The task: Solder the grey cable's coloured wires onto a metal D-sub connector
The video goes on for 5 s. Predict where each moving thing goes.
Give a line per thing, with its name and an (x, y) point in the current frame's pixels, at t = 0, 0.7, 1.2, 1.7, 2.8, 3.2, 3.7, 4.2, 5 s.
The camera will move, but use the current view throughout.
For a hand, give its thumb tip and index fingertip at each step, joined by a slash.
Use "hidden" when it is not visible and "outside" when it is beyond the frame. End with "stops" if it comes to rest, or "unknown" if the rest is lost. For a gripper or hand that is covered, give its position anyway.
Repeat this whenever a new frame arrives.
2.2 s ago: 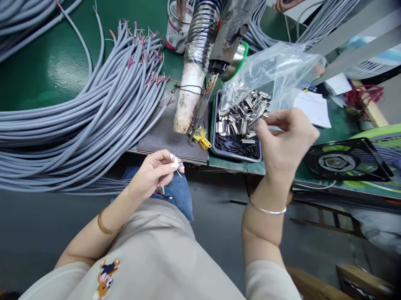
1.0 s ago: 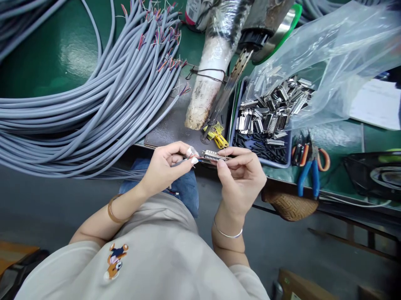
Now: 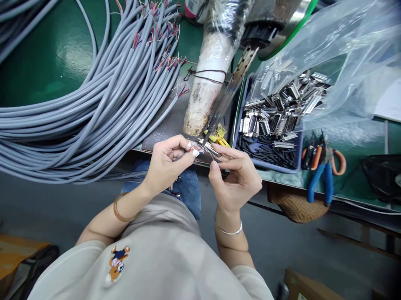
metal D-sub connector: (209, 149) (208, 147) (207, 149) (206, 148) (207, 151) (204, 154) (202, 156) (202, 155) (205, 149)
grey cable with coloured wires: (186, 152) (185, 151) (184, 153) (184, 152) (184, 159) (186, 155) (184, 157) (188, 163) (186, 158)
left hand: (206, 154)/(192, 157) (206, 150)/(193, 155) (204, 154)/(193, 157) (201, 151)/(190, 156) (202, 160)/(193, 152) (201, 160)/(196, 158) (196, 160)/(192, 161) (194, 163)/(200, 162) (193, 154)/(194, 157)

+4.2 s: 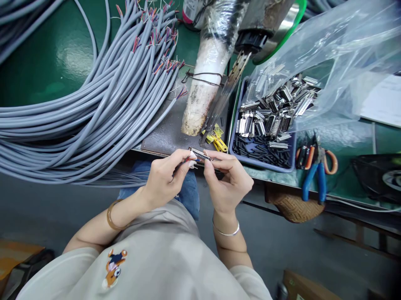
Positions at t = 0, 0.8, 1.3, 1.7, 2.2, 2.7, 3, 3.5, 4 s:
metal D-sub connector: (200, 154) (203, 149) (204, 148) (201, 151) (201, 147) (204, 147) (202, 149) (197, 153) (200, 148)
grey cable with coloured wires: (186, 163) (185, 157) (185, 157) (185, 159) (187, 152) (185, 153) (186, 155) (180, 152) (185, 154)
left hand: (192, 162)/(198, 162) (192, 154)/(192, 157) (191, 156)/(193, 148) (196, 157)/(191, 161) (198, 152)/(189, 154) (200, 152)/(190, 156) (203, 156)/(190, 156) (196, 152)/(186, 158) (196, 150)/(190, 155)

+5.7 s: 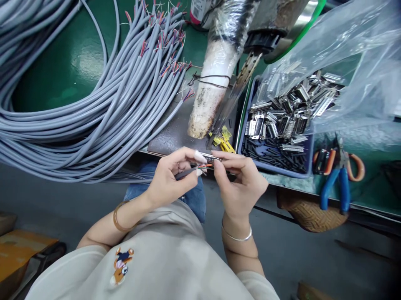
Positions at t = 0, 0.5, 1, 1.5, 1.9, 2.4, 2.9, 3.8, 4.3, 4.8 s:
metal D-sub connector: (210, 158) (200, 166) (195, 161) (202, 165) (206, 167) (203, 160) (201, 161) (198, 159) (202, 156) (206, 153)
grey cable with coloured wires: (190, 171) (189, 174) (184, 168) (189, 169) (190, 167) (190, 165) (190, 169) (186, 164) (190, 165) (192, 162)
thin solder wire: hidden (230, 149) (231, 150) (240, 151) (254, 161) (236, 153) (234, 146) (236, 156) (234, 149) hidden
left hand: (206, 173)/(202, 161) (198, 178)/(199, 175) (192, 171)/(198, 166) (203, 172)/(192, 168) (203, 172)/(188, 166) (200, 167)/(192, 165) (208, 176)/(195, 171) (198, 166)/(188, 164) (201, 168)/(190, 164) (205, 163)/(194, 162)
right hand: (214, 162)/(217, 167) (203, 171)/(198, 160) (199, 178)/(195, 176) (213, 174)/(215, 165) (291, 193)/(272, 183) (229, 177)/(231, 174) (204, 171)/(199, 169) (255, 183)/(277, 175) (241, 178)/(259, 174) (210, 165)/(213, 168)

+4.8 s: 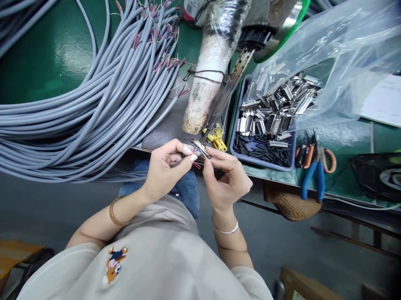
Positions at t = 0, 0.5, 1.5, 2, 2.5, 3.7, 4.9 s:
metal D-sub connector: (200, 149) (204, 144) (204, 143) (203, 147) (204, 161) (201, 147) (201, 144)
grey cable with coloured wires: (187, 157) (185, 152) (189, 149) (184, 158) (186, 165) (184, 156) (185, 153)
left hand: (200, 158)/(189, 158) (200, 148)/(193, 151) (196, 151)/(198, 153) (196, 158)/(194, 153) (193, 170)/(190, 165) (197, 156)/(191, 157) (197, 149)/(191, 152)

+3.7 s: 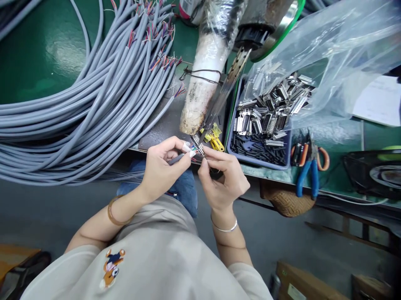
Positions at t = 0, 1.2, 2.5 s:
metal D-sub connector: (198, 147) (199, 144) (207, 162)
grey cable with coloured wires: (182, 156) (183, 153) (189, 176)
left hand: (195, 156)/(188, 157) (194, 149)/(188, 153) (199, 183)/(206, 174)
right hand: (202, 160)/(203, 165) (201, 155)/(204, 160) (208, 160)/(212, 165)

